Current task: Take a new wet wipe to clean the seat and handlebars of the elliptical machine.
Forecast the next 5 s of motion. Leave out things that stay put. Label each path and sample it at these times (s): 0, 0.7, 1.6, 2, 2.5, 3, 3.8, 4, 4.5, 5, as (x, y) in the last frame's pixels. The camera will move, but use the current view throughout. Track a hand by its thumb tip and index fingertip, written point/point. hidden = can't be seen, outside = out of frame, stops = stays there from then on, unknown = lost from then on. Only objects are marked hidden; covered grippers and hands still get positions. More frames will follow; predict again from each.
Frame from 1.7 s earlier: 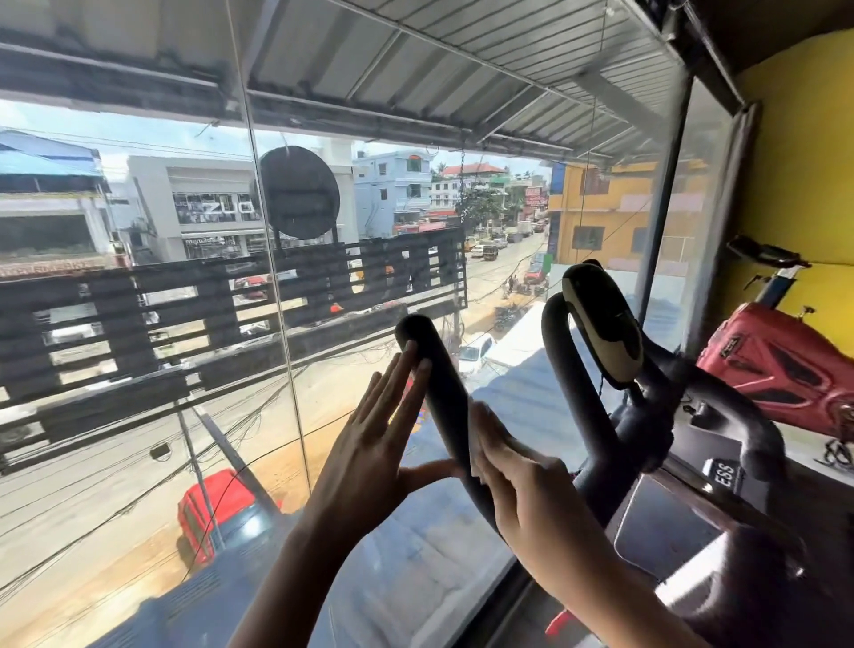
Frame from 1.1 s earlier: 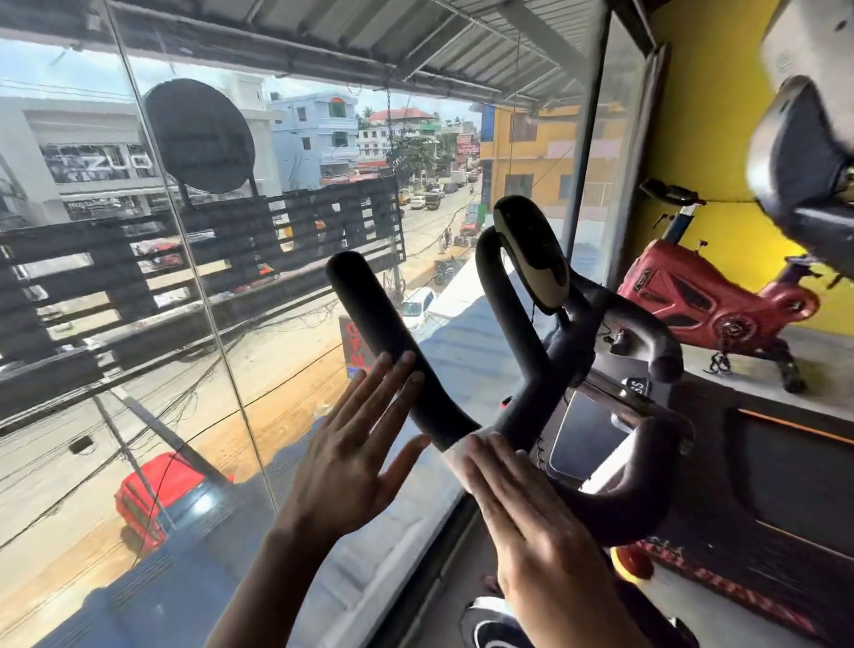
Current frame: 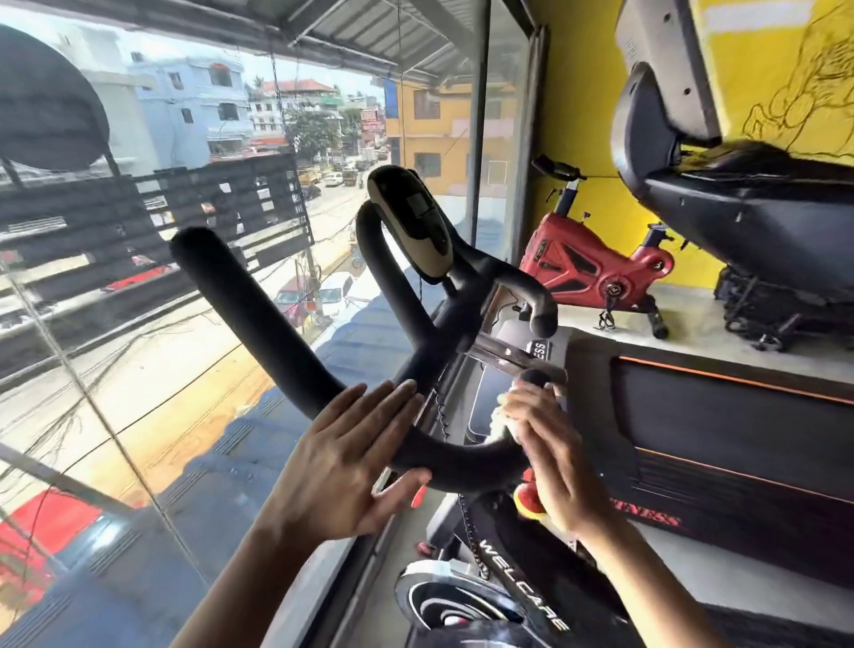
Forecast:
white wet wipe: (512, 398) (550, 382) (526, 406) (507, 424) (418, 447) (416, 447) (390, 441) (486, 449) (451, 463) (319, 396)
left hand: (428, 454)/(412, 393) (445, 425)/(425, 389) (438, 419)/(425, 393) (428, 447)/(418, 391) (339, 388)/(334, 345) (333, 389)/(333, 348) (336, 376)/(334, 356) (334, 373)/(332, 359) (338, 374)/(335, 357) (256, 312)/(258, 264)
right hand: (521, 413)/(495, 409) (543, 424)/(533, 381) (534, 445)/(518, 406) (516, 449)/(505, 411) (422, 471)/(446, 420) (416, 469)/(443, 423) (393, 465)/(407, 420) (501, 455)/(490, 429) (449, 473)/(461, 435) (324, 416)/(340, 377)

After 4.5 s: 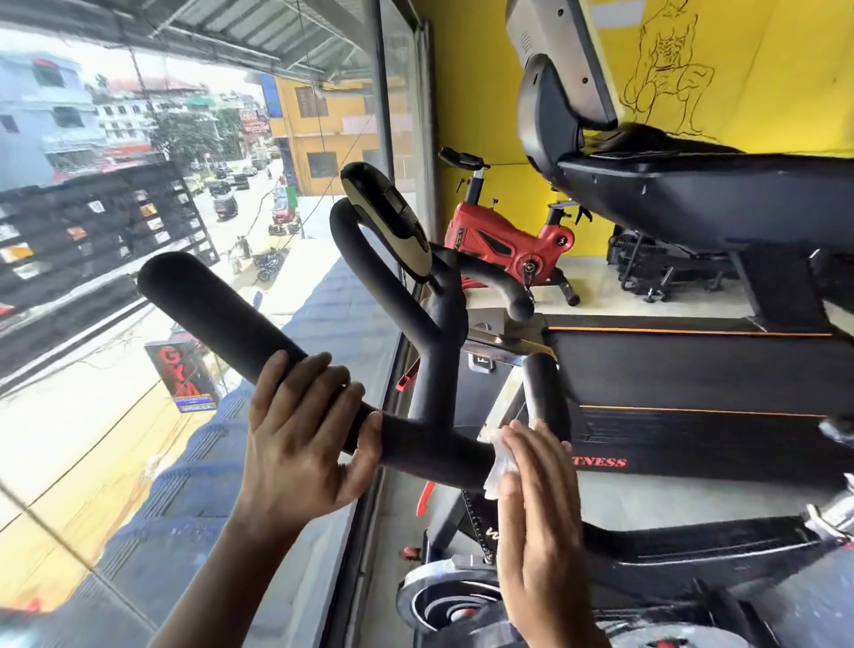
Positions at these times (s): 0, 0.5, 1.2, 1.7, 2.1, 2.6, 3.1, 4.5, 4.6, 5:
white wet wipe: (500, 464) (347, 427) (239, 349) (343, 424) (339, 418) (440, 453) (494, 459) (436, 395) (423, 434) (431, 383)
left hand: (367, 399)/(353, 380) (260, 346)/(251, 289) (140, 312)/(148, 240) (188, 345)/(194, 280) (308, 399)/(310, 346) (405, 439)/(398, 398) (428, 441)/(403, 407) (437, 421)/(377, 400) (440, 417)/(382, 388) (435, 411)/(385, 383)
right hand: (506, 474)/(500, 432) (358, 448)/(367, 401) (241, 361)/(255, 301) (349, 444)/(353, 401) (354, 442)/(357, 392) (441, 475)/(452, 426) (508, 452)/(484, 436) (457, 389)/(399, 370) (449, 417)/(391, 401) (440, 378)/(400, 372)

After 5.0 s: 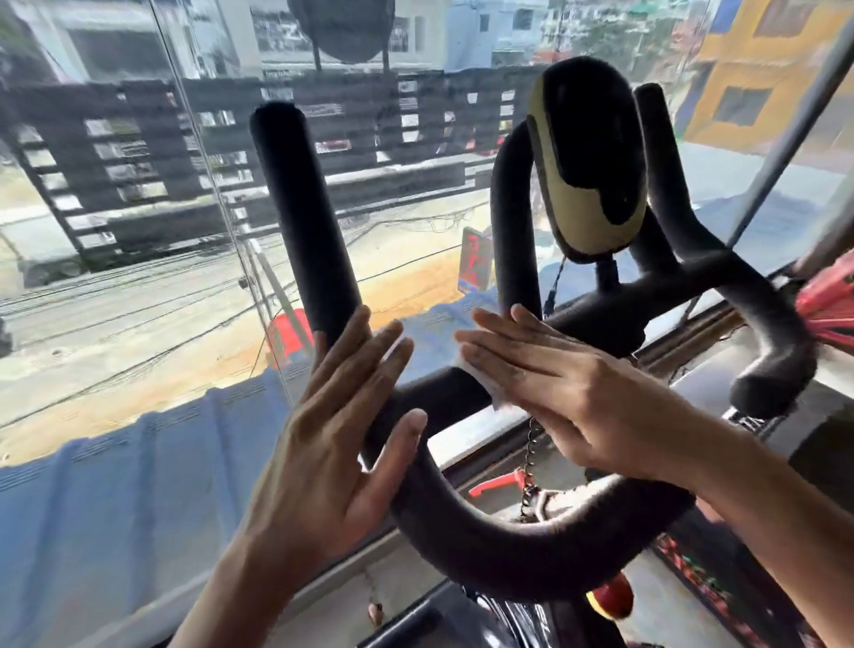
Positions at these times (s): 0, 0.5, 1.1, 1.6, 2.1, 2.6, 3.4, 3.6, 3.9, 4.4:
white wet wipe: (480, 377) (552, 355) (598, 321) (573, 339) (601, 286) (608, 292) (615, 276) (641, 275) (617, 281) (657, 294)
left hand: (417, 400)/(404, 334) (534, 401)/(500, 326) (523, 380)/(504, 325) (525, 388)/(507, 329) (569, 367)/(551, 301) (566, 366)/(554, 305) (568, 365)/(559, 303) (563, 365)/(557, 304) stops
right hand: (501, 381)/(451, 339) (586, 350)/(541, 326) (632, 332)/(598, 300) (625, 363)/(588, 324) (627, 346)/(615, 283) (631, 361)/(621, 293) (631, 328)/(618, 275) (644, 336)/(646, 276) (657, 352)/(634, 282) (669, 332)/(656, 274)

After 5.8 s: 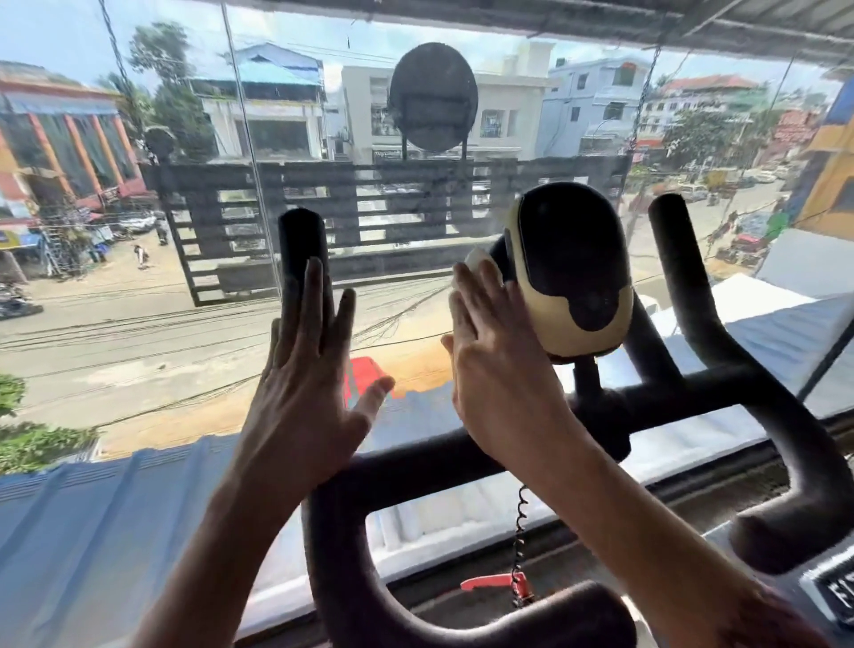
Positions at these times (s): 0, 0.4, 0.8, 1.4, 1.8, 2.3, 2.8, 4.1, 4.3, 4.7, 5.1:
white wet wipe: (476, 261) (478, 305) (479, 348) (468, 349) (469, 330) (470, 304) (544, 415) (640, 341) (653, 331) (664, 338) (676, 346)
left hand: (380, 369)/(333, 272) (333, 348)/(284, 245) (346, 320)/(289, 244) (341, 317)/(287, 246) (342, 318)/(286, 245) (365, 337)/(316, 265) (482, 480)/(497, 385) (635, 305)/(618, 245) (633, 312)/(609, 259) stops
right hand: (471, 351)/(475, 297) (480, 326)/(485, 289) (490, 437)/(475, 367) (470, 402)/(467, 350) (491, 387)/(473, 350) (477, 360)/(467, 309) (621, 475)/(557, 424) (626, 286)/(609, 243) (647, 356)/(641, 311) (616, 281)/(595, 262) (688, 367)/(667, 327)

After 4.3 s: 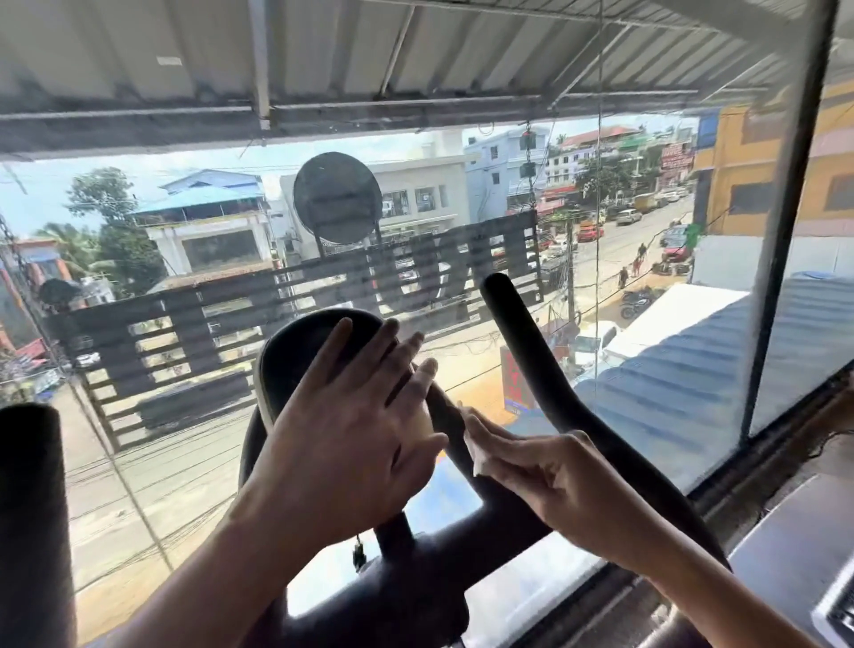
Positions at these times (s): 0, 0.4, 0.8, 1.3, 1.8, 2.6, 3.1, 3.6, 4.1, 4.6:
white wet wipe: (475, 442) (483, 451) (493, 461) (471, 441) (524, 490) (470, 534) (467, 538) (349, 383) (362, 380) (333, 341)
left hand: (435, 434)/(414, 369) (429, 429)/(411, 367) (428, 432)/(413, 370) (426, 432)/(411, 373) (428, 434)/(412, 373) (424, 433)/(412, 374) (413, 438)/(404, 362) (285, 452)/(250, 345) (276, 465)/(246, 349) (277, 468)/(245, 349)
right hand: (479, 471)/(454, 423) (421, 394)/(404, 374) (511, 484)/(479, 440) (483, 469)/(463, 420) (516, 603)/(480, 518) (535, 576)/(469, 514) (492, 555)/(459, 487) (369, 447)/(341, 377) (363, 429)/(343, 365) (334, 360)/(324, 302)

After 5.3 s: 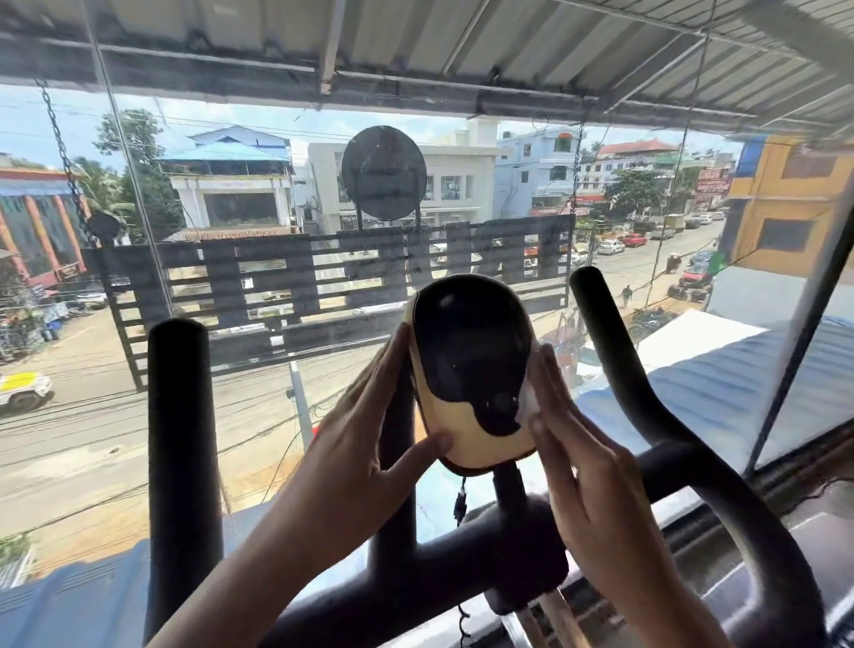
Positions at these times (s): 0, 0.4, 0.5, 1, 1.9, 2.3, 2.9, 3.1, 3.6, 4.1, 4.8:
white wet wipe: (528, 394) (521, 396) (496, 390) (468, 341) (447, 299) (527, 392) (459, 371) (492, 348) (461, 373) (475, 295) (523, 402)
left hand: (454, 447)/(414, 315) (470, 451)/(414, 313) (468, 458)/(416, 309) (464, 449)/(420, 310) (454, 458)/(409, 309) (454, 465)/(415, 311) (453, 457)/(413, 321) unknown
right hand: (512, 438)/(510, 365) (506, 469)/(487, 390) (496, 472)/(469, 393) (489, 406)/(466, 329) (461, 305)/(437, 261) (520, 403)/(533, 343) (473, 396)/(463, 329) (499, 370)/(493, 312) (471, 413)/(464, 346) (481, 301)/(480, 263) (515, 426)/(522, 363)

